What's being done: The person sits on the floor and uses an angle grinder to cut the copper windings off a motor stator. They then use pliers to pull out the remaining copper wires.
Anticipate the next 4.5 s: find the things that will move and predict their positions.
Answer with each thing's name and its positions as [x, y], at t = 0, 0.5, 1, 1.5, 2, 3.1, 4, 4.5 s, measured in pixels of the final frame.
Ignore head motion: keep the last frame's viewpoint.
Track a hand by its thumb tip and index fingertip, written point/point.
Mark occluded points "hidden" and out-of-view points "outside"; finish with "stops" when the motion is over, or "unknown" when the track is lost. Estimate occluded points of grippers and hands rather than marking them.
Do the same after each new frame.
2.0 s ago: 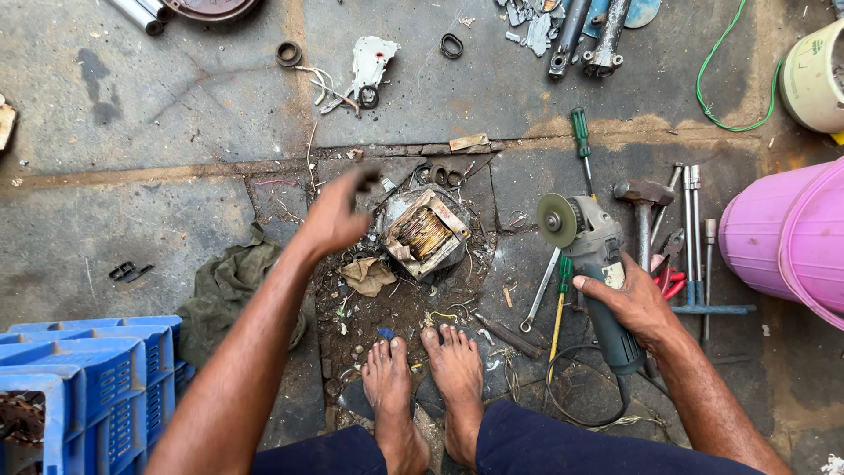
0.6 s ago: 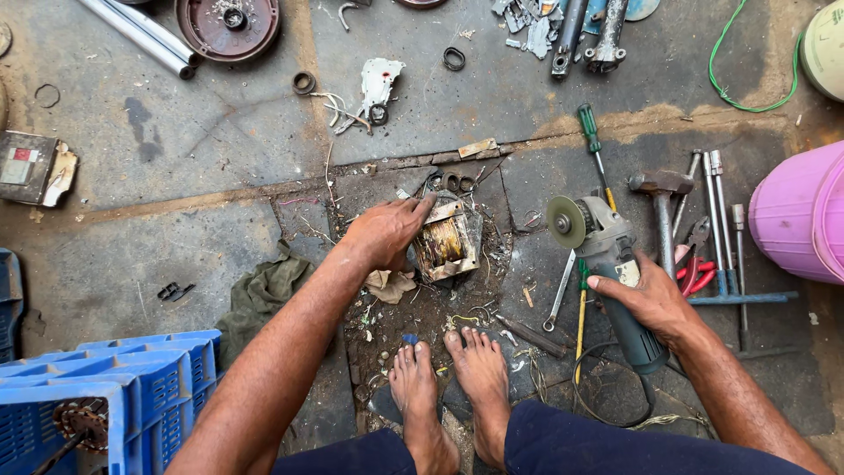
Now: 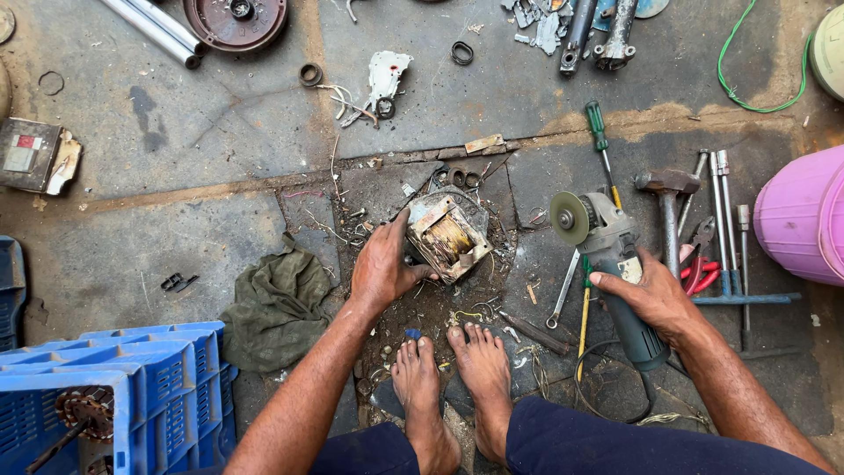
angle grinder: [615, 267] [615, 271] [611, 276] [616, 277] [608, 275] [539, 231] stops
left hand: [434, 280]/[403, 207] [445, 299]/[403, 211] [456, 288]/[409, 217] [396, 267]/[414, 171] [449, 283]/[402, 220] [451, 276]/[409, 221] stops
right hand: [598, 279]/[642, 252] [598, 284]/[640, 256] [592, 285]/[635, 262] [598, 288]/[632, 262] [588, 286]/[633, 258] [515, 239]/[565, 196] stops

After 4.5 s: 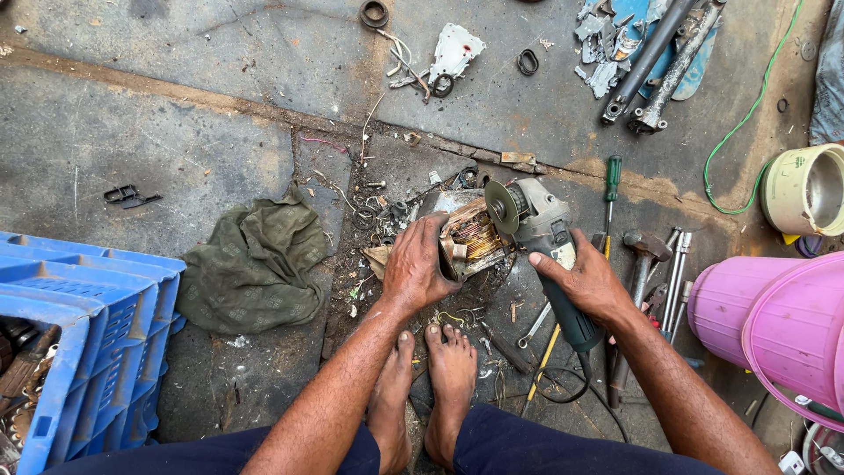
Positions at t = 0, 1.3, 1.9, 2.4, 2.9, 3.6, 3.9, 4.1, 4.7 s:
angle grinder: [553, 255] [553, 248] [556, 247] [556, 247] [559, 247] [558, 245] [558, 243] stops
right hand: [534, 259]/[577, 231] [536, 253]/[581, 222] [536, 253]/[585, 223] [535, 255]/[577, 225] [539, 256]/[588, 227] [534, 250]/[564, 221] [537, 252]/[567, 226] [539, 248]/[579, 222] [542, 242]/[562, 232]

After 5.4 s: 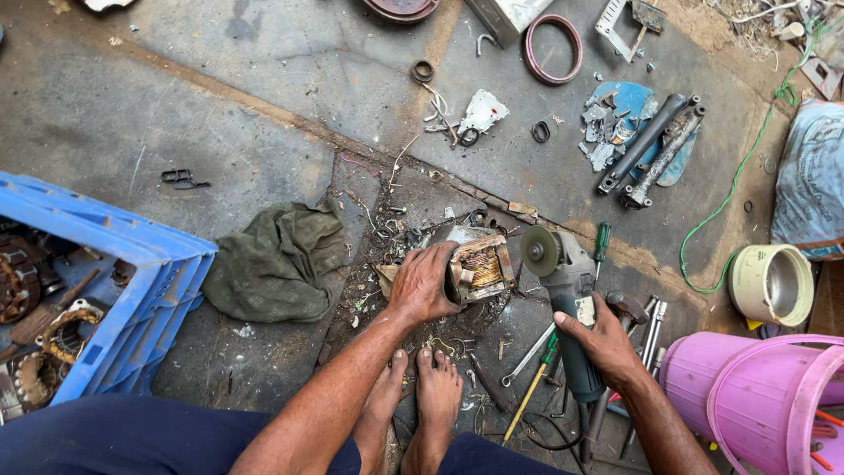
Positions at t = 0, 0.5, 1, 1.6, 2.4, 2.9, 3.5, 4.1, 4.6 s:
angle grinder: [570, 306] [554, 298] [554, 297] [553, 294] [555, 286] stops
right hand: [559, 317]/[581, 294] [541, 306]/[571, 279] [540, 306]/[569, 281] [538, 302]/[568, 276] [541, 298]/[570, 272] stops

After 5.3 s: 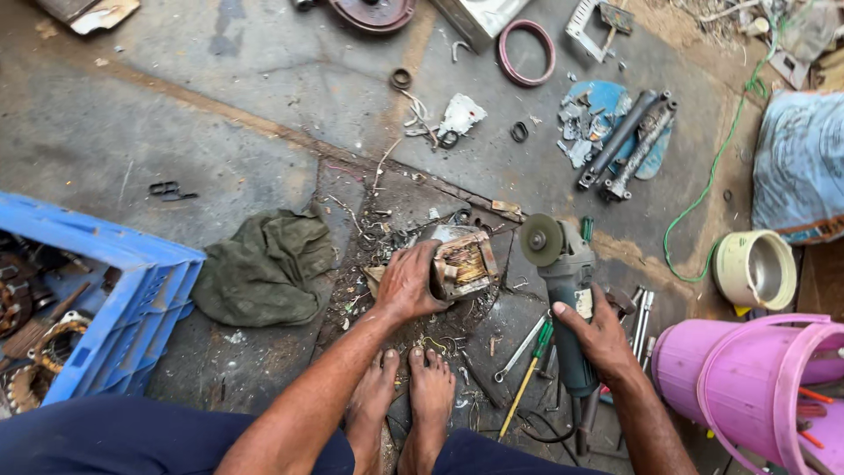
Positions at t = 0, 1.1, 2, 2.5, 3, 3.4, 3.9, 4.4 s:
angle grinder: [570, 298] [546, 333] stops
right hand: [557, 306]/[580, 284] [535, 339]/[555, 318] [533, 343]/[548, 325] [531, 341]/[557, 322] [534, 338]/[556, 325] [532, 337]/[560, 323] [532, 338]/[562, 322] [535, 337]/[567, 321]

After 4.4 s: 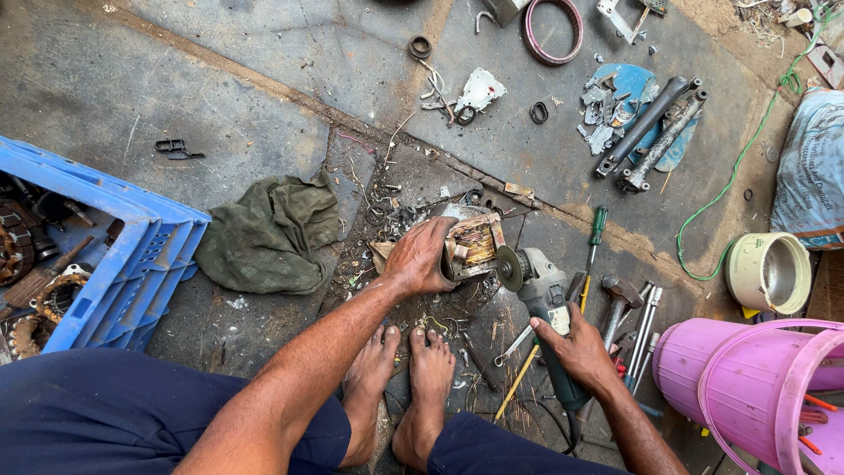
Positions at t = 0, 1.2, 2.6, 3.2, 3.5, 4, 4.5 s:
angle grinder: [550, 317] [567, 331] [552, 346] [549, 351] [555, 352] stops
left hand: [458, 285]/[453, 219] [430, 283]/[466, 203] [453, 294]/[468, 209] [443, 286]/[464, 205] [481, 297]/[430, 232] [434, 269]/[492, 201] [433, 268]/[475, 220]
right hand: [537, 321]/[571, 308] [561, 335]/[567, 321] [550, 347]/[556, 341] [546, 354]/[548, 345] [551, 355]/[551, 349] [553, 355]/[552, 345] [553, 359]/[552, 353]

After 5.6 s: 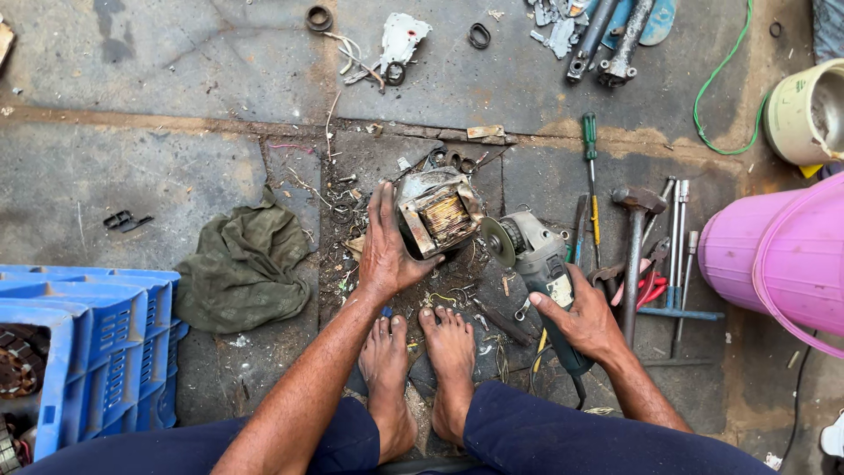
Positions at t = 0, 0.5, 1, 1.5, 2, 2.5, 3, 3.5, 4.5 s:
left hand: [441, 262]/[387, 184] [442, 262]/[394, 187] [446, 256]/[404, 190] [448, 257]/[409, 190] [449, 259]/[413, 190] [443, 263]/[405, 183] [444, 262]/[402, 180] [445, 259]/[410, 190] [446, 260]/[404, 182]
right hand: [534, 298]/[555, 269] [536, 298]/[561, 268] [535, 297]/[564, 269] [534, 295]/[562, 268] [536, 295]/[565, 267] [536, 292]/[570, 263] [534, 292]/[573, 261] [534, 291]/[572, 261] [534, 290]/[564, 264]

